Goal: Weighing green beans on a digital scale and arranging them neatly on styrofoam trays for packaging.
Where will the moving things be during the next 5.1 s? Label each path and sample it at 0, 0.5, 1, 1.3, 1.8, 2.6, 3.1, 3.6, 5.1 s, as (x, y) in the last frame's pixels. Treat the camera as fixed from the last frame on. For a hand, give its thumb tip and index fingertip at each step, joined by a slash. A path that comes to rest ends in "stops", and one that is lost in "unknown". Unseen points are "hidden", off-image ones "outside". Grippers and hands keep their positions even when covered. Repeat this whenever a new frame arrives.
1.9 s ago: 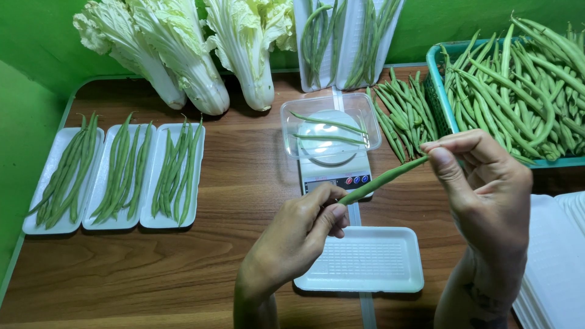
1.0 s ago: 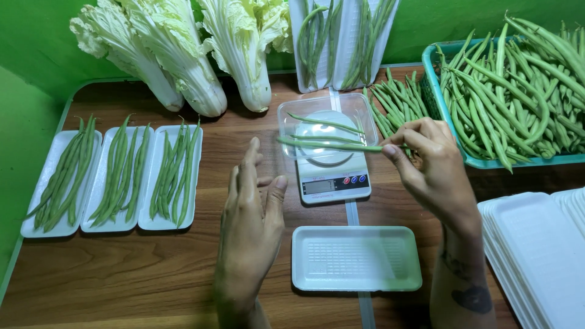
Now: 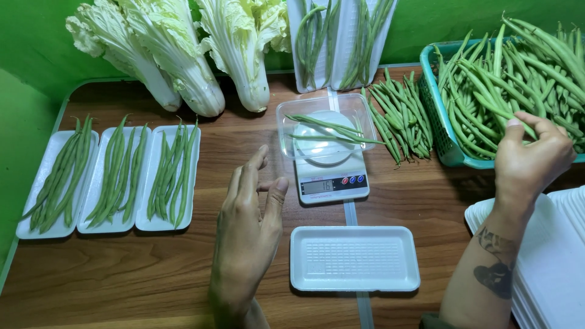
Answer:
green bean: (491, 107) (406, 154) (365, 189) (364, 191) (396, 163) (328, 116) (336, 128) (336, 128) hidden
green bean: hidden hidden hidden hidden hidden hidden (455, 129) (446, 147) (322, 137)
left hand: (284, 180)/(265, 147) (297, 183)/(290, 153) (341, 203)/(351, 200) (366, 198)/(366, 207) (327, 197)/(331, 196) (283, 172)/(255, 137) (292, 178)/(273, 146) (329, 184)/(328, 159) (286, 173)/(270, 142)
right hand: (517, 125)/(519, 115) (463, 161)/(444, 145) (388, 186)/(378, 175) (372, 190)/(369, 185) (483, 127)/(484, 135) (368, 132)/(370, 126) (460, 148)/(460, 133) (449, 151)/(435, 142) (355, 141)/(375, 114)

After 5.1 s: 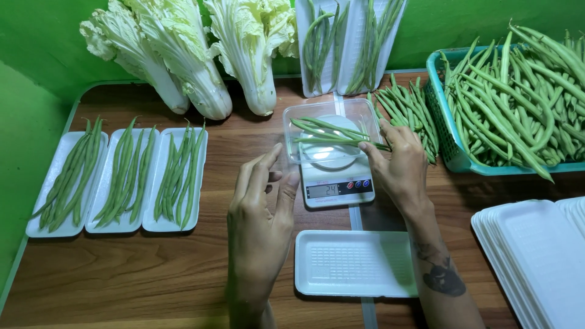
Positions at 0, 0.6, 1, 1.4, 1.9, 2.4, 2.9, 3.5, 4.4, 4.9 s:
green bean: hidden hidden (485, 112) (468, 132) (374, 204) (358, 195) (357, 240) (363, 198) (351, 202) (383, 192)
left hand: (295, 176)/(279, 146) (289, 172)/(267, 140) (300, 175)/(282, 141) (327, 181)/(320, 150) (358, 184)/(363, 175) (351, 185)/(355, 175) (373, 205)/(374, 200) (323, 172)/(341, 163) (343, 184)/(349, 176) (371, 214)/(381, 205)
right hand: (361, 145)/(381, 119) (470, 148)/(484, 135) (493, 130)/(501, 120) (469, 138)/(467, 127) (378, 223)/(372, 218) (368, 227)/(353, 218) (381, 186)/(371, 181) (360, 218)/(359, 223) (358, 213)/(349, 206) (404, 169)/(400, 165)

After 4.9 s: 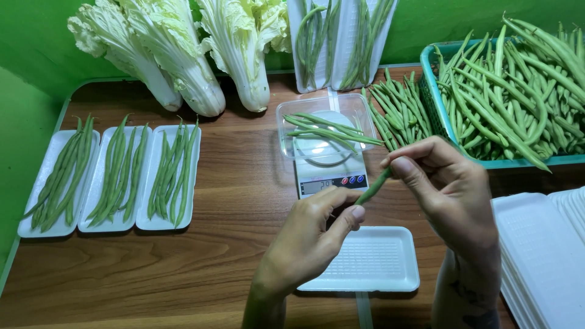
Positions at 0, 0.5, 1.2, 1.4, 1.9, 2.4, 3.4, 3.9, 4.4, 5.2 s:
green bean: (374, 187) (358, 160) (326, 132) hidden hidden hidden hidden hidden hidden hidden
green bean: hidden hidden hidden hidden (501, 105) (505, 89) (335, 221) (353, 235) (424, 164) (327, 127)
left hand: (363, 209)/(373, 200) (308, 178)/(322, 174) (298, 169)/(283, 134) (304, 172)/(291, 137) (309, 175)/(295, 140) (311, 175)/(297, 141) (340, 200)/(351, 187) (359, 199)/(364, 202) (354, 209)/(358, 213) (277, 163)/(242, 125)
right hand: (395, 164)/(392, 160) (410, 181)/(403, 154) (434, 120)/(438, 105) (462, 140)/(461, 127) (534, 110)/(520, 112) (570, 119)/(566, 117) (381, 187)/(369, 151) (363, 190)/(359, 184) (516, 129)/(519, 128) (378, 149)/(378, 150)

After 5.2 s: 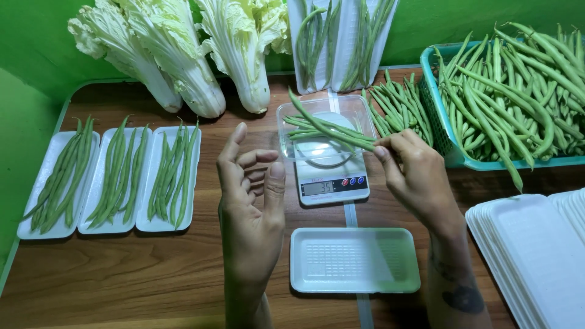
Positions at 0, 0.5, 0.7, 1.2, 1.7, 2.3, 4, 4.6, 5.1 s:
green bean: (495, 139) (495, 139) (489, 128) (492, 112) (363, 159) (321, 170) (331, 168) (338, 136) (338, 136)
left hand: (277, 166)/(242, 128) (285, 171)/(271, 138) (288, 172)/(277, 139) (292, 173)/(286, 144) (316, 182)/(306, 151) (263, 166)/(269, 153) (289, 176)/(289, 171) (280, 175)/(275, 160) (281, 176)/(277, 162)
right hand: (378, 151)/(378, 152) (448, 119)/(452, 107) (485, 146)/(501, 128) (504, 134)/(493, 136) (428, 187)/(404, 179) (410, 193)/(404, 195) (388, 167)/(388, 151) (428, 123)/(445, 101) unknown

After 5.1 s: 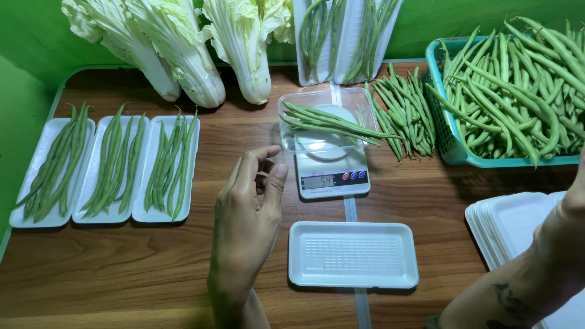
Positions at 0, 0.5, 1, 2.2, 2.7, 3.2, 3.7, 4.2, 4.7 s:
bunch of green beans: (332, 123) (332, 123) (330, 120) (351, 246) (350, 247) (352, 247) (352, 250) (345, 215) (289, 197)
white styrofoam tray: (352, 254) (352, 254) (352, 254) (352, 254) (352, 254) (352, 254) (350, 254) (367, 191) (345, 231)
left hand: (282, 168)/(277, 153) (282, 168)/(280, 154) (281, 171)/(277, 156) (326, 190)/(320, 175) (298, 190)/(299, 183) (344, 256)/(348, 228) (340, 251)/(349, 240) (321, 242)/(335, 222) (294, 221)/(306, 212)

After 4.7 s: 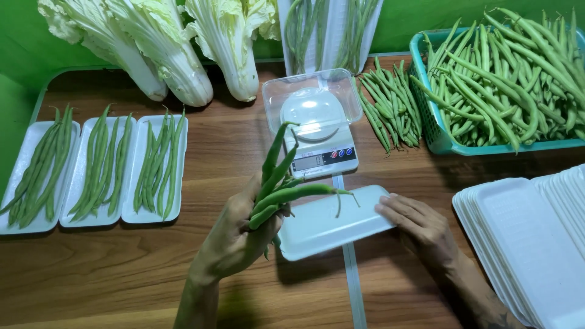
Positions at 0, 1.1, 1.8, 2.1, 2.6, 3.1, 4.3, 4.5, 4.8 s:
bunch of green beans: (279, 190) (335, 214) (330, 213) (329, 215) (330, 212) stops
left hand: (283, 212)/(295, 203) (331, 231)/(338, 201) (320, 243)/(311, 189) (291, 213)/(285, 199) (306, 234)/(296, 201) (303, 224)/(294, 204) (303, 215)/(290, 203) (298, 214)/(290, 203) (284, 221)/(287, 209)
right hand: (401, 217)/(392, 204) (397, 176)/(389, 161) (350, 209)/(344, 201) (360, 214)/(358, 203) (356, 214)/(356, 202) (340, 225)/(334, 212) (341, 229)/(335, 223) (359, 228)/(345, 215) (358, 223)/(344, 211)

